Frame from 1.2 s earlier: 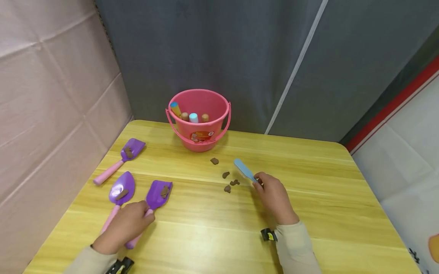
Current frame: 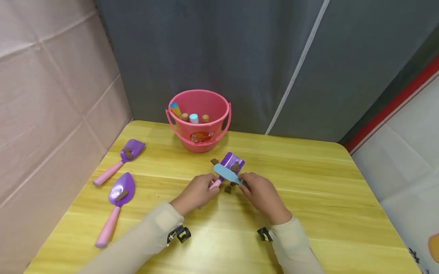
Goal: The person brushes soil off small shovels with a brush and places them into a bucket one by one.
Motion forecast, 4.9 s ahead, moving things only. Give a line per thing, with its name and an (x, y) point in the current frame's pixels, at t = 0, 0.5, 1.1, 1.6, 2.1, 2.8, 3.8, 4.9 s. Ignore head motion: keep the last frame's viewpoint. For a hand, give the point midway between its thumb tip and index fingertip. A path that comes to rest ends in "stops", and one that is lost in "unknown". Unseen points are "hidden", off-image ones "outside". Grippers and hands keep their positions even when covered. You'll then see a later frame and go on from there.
light blue brush: (229, 176) (227, 176) (229, 172) (243, 165) (223, 176) (224, 177) (234, 166) (228, 174)
purple square shovel with pink handle: (223, 176) (219, 178) (213, 184) (205, 186) (212, 187) stops
left hand: (218, 188) (212, 192) (207, 198) (199, 200) (205, 198) stops
right hand: (239, 184) (236, 185) (239, 181) (248, 176) (232, 185) (235, 185) (242, 178) (238, 183)

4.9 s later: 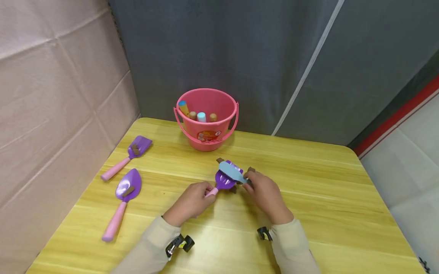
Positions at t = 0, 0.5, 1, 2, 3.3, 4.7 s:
light blue brush: (235, 174) (228, 181) (253, 162) (226, 173) (240, 166) (245, 166)
right hand: (244, 183) (238, 189) (260, 174) (237, 184) (247, 178) (251, 177)

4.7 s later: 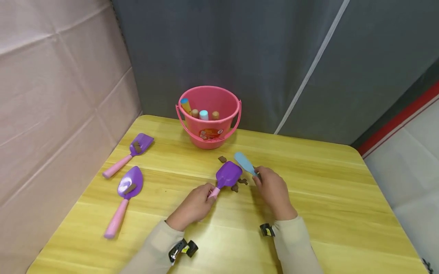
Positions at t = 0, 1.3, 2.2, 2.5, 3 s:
light blue brush: (247, 164) (235, 170) (240, 169) (252, 165) (251, 165)
purple square shovel with pink handle: (222, 182) (221, 182) (220, 183) (214, 178) (203, 155)
left hand: (216, 197) (215, 196) (214, 196) (207, 193) (194, 169)

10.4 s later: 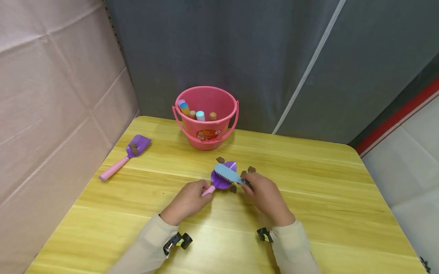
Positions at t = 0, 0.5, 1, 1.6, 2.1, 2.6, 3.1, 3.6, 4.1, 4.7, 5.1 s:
light blue brush: (230, 175) (247, 165) (233, 174) (227, 180) (231, 174) (246, 164) (238, 169) (256, 159) (253, 161) (229, 170) (245, 161)
purple pointed trowel with pink handle: (218, 183) (219, 182) (219, 182) (219, 185) (220, 181) (221, 180) (222, 179) (220, 173) (223, 175) stops
left hand: (210, 196) (211, 194) (211, 194) (211, 196) (213, 192) (213, 191) (214, 191) (211, 184) (216, 189) (219, 188) (219, 186)
right hand: (242, 185) (252, 178) (243, 184) (239, 188) (243, 183) (253, 176) (248, 179) (264, 172) (262, 173) (240, 180) (252, 173)

